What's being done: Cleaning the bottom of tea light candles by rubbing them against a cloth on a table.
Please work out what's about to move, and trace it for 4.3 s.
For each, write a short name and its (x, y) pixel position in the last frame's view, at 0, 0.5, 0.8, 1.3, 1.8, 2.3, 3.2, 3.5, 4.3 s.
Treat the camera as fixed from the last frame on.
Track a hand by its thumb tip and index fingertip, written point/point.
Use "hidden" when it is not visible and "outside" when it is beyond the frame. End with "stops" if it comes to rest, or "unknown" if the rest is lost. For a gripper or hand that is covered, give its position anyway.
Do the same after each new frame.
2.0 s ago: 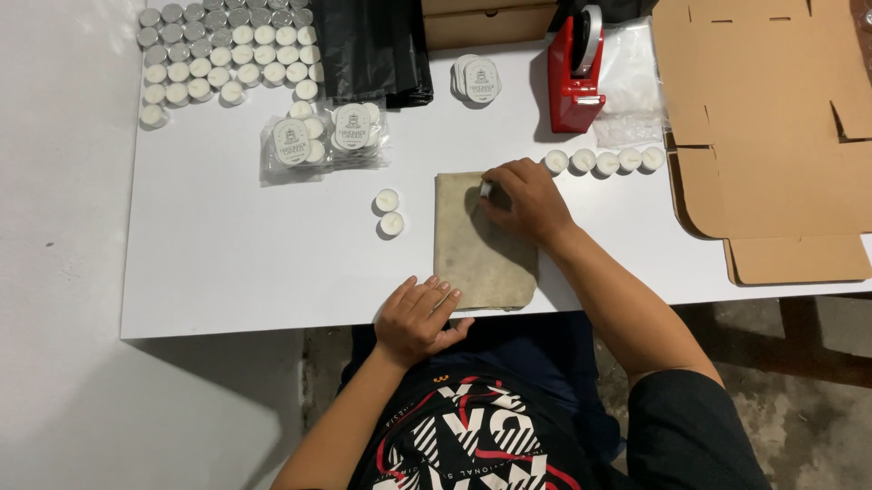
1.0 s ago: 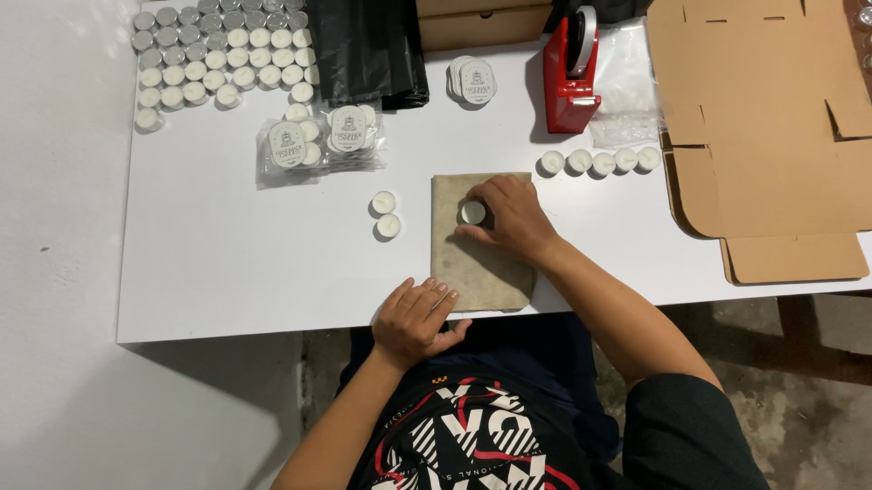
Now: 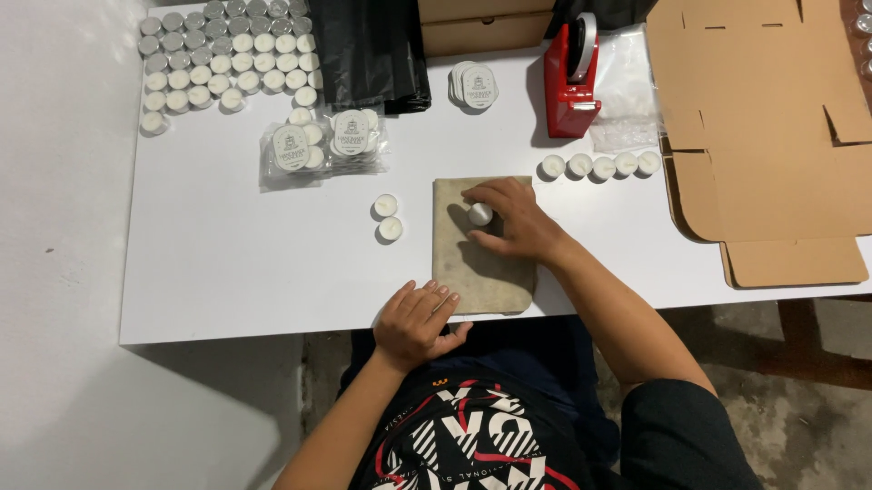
right hand: (470, 235)/(466, 200) (475, 221)/(479, 200) (469, 235)/(470, 192) (475, 223)/(475, 202) (482, 230)/(471, 207) (485, 234)/(463, 199) (480, 222)/(475, 185) (482, 228)/(471, 187) (481, 219)/(480, 184)

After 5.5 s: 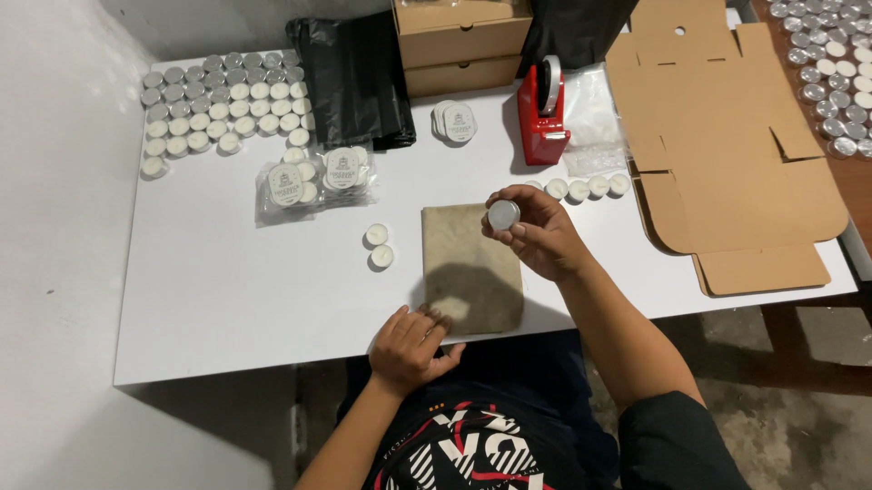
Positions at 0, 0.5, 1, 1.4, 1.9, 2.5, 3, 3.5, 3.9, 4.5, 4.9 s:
white tea light candle: (503, 215) (515, 232) (632, 210) (625, 211) stops
white tea light candle: (381, 256) (381, 256) (381, 256) (385, 260) (459, 271) (458, 272) (465, 222) (437, 264) (432, 251) (427, 247) (461, 209)
left hand: (462, 344)/(445, 323) (463, 343)/(447, 321) (449, 328)/(437, 309) (395, 267)/(386, 256) (462, 287)/(468, 272) (469, 344)/(456, 320) stops
right hand: (511, 230)/(502, 195) (511, 246)/(514, 214) (628, 218)/(633, 208) (625, 214)/(633, 208) (581, 223)/(581, 213) (457, 289)/(447, 261) (465, 235)/(458, 216) (437, 277)/(422, 256) (436, 265)/(422, 246) (430, 263)/(419, 247) (472, 193)/(443, 195)

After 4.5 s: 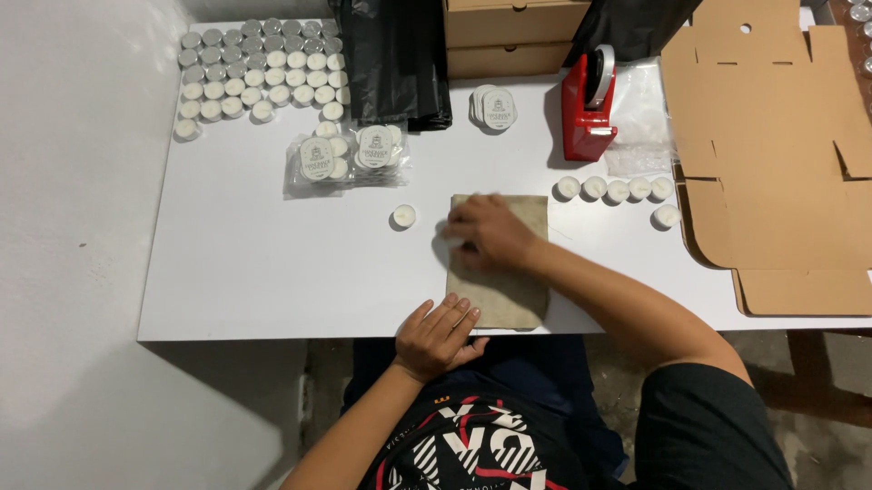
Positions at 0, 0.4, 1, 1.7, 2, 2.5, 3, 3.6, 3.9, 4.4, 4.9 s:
white tea light candle: (454, 238) (496, 203) (484, 232) (489, 234) (495, 266) (480, 271) (484, 226) (487, 219) (537, 239) (648, 220) (637, 222)
left hand: (487, 340)/(479, 314) (488, 339)/(480, 314) (488, 337)/(480, 314) (493, 345)/(481, 315) (480, 297)/(475, 238) (491, 315)/(467, 224) (495, 324)/(456, 214) (494, 331)/(455, 216) (485, 323)/(462, 224) (414, 237)/(409, 216) (413, 236)/(413, 222)
right hand: (455, 255)/(446, 238) (509, 188)/(479, 187) (486, 246)/(481, 217) (484, 243)/(483, 222) (493, 278)/(488, 255) (478, 284)/(468, 259) (481, 243)/(478, 216) (490, 231)/(486, 203) (541, 258)/(537, 207) (641, 229)/(645, 212) (635, 233)/(635, 217)

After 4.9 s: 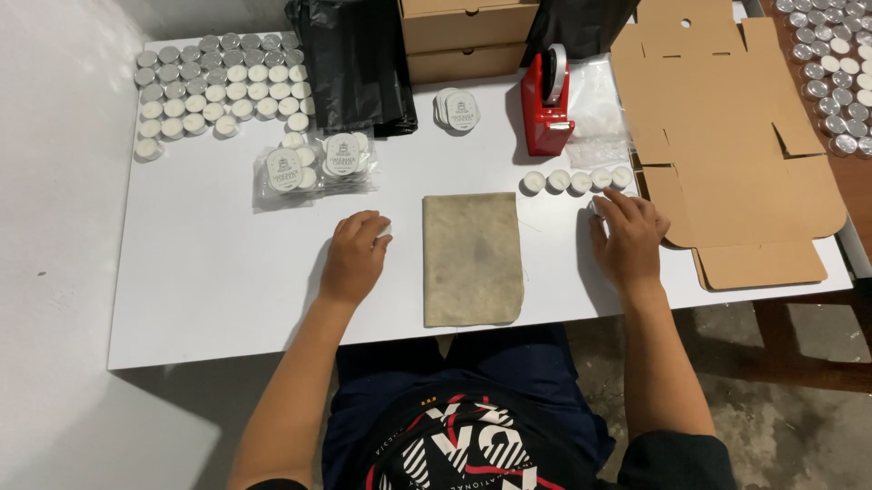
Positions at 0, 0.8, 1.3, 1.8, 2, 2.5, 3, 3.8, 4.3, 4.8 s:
white tea light candle: (383, 230) (449, 271) (437, 267) (434, 232) (434, 237) (431, 259) (430, 261) (476, 232) (465, 243) (467, 247)
left hand: (385, 236)/(384, 223) (466, 337)/(453, 311) (458, 332)/(455, 309) (452, 326)/(455, 310) stops
right hand: (599, 218)/(597, 203) (452, 282)/(439, 260) (442, 280)/(429, 256) (440, 247)/(427, 223) (436, 256)/(426, 228) (437, 276)/(423, 253) (431, 276)/(418, 253) (479, 241)/(469, 220) (462, 259)/(459, 227) (469, 246)/(461, 230)

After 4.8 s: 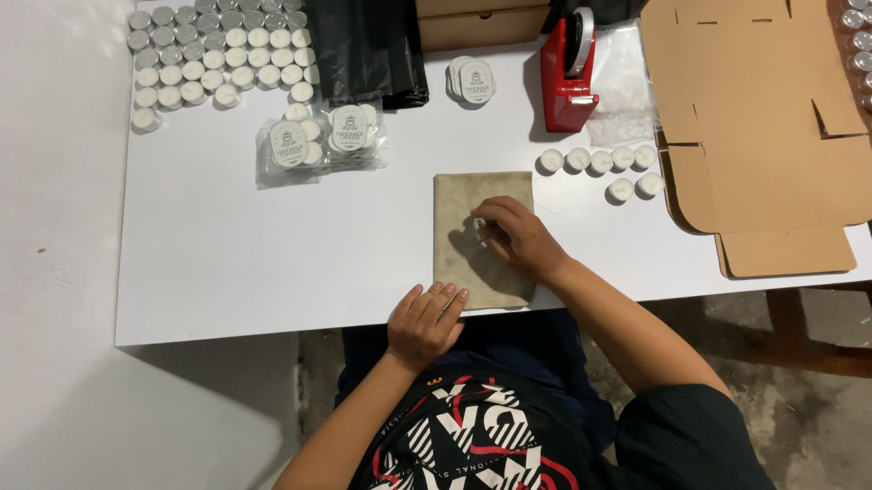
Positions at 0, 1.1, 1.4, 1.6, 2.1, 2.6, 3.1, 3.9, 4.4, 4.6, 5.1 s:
white tea light candle: (481, 231) (481, 215) (471, 252) (491, 193) (465, 225) (444, 265) (438, 249) (454, 212) (469, 209) (484, 200) (486, 189)
right hand: (483, 230)/(475, 213) (483, 230)/(480, 204) (473, 265)/(464, 243) (495, 209)/(491, 184) (467, 236)/(461, 217) (447, 277)/(437, 258) (441, 263)/(433, 241) (451, 226)/(447, 205) (468, 224)/(464, 203) (483, 216)/(480, 191) (484, 201)/(482, 179)

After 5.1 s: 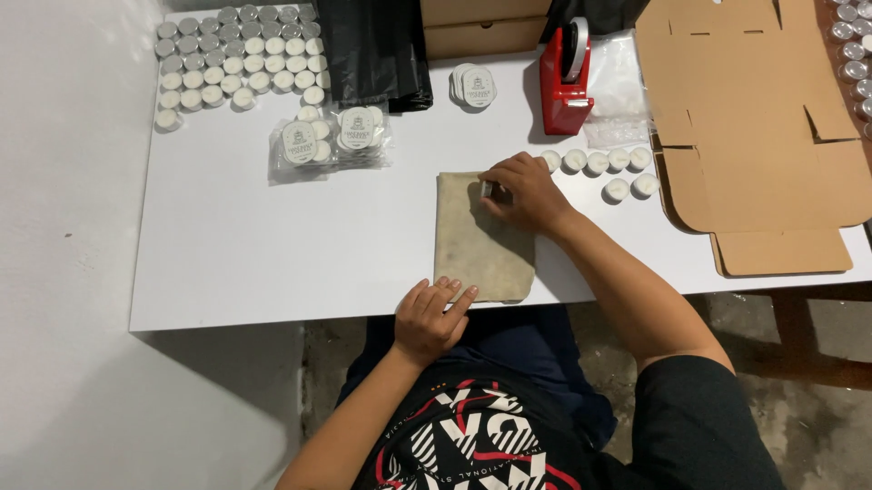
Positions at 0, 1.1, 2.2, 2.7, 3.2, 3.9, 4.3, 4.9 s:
white tea light candle: (486, 189) (477, 210) (481, 214) (479, 220) (477, 231) (472, 221) (464, 229) (475, 215)
right hand: (484, 201)/(483, 179) (475, 223)/(474, 199) (476, 223)/(475, 201) (473, 230)/(473, 199) (473, 241)/(475, 219) (467, 235)/(467, 213) (459, 244)/(458, 223) (467, 232)/(469, 191)

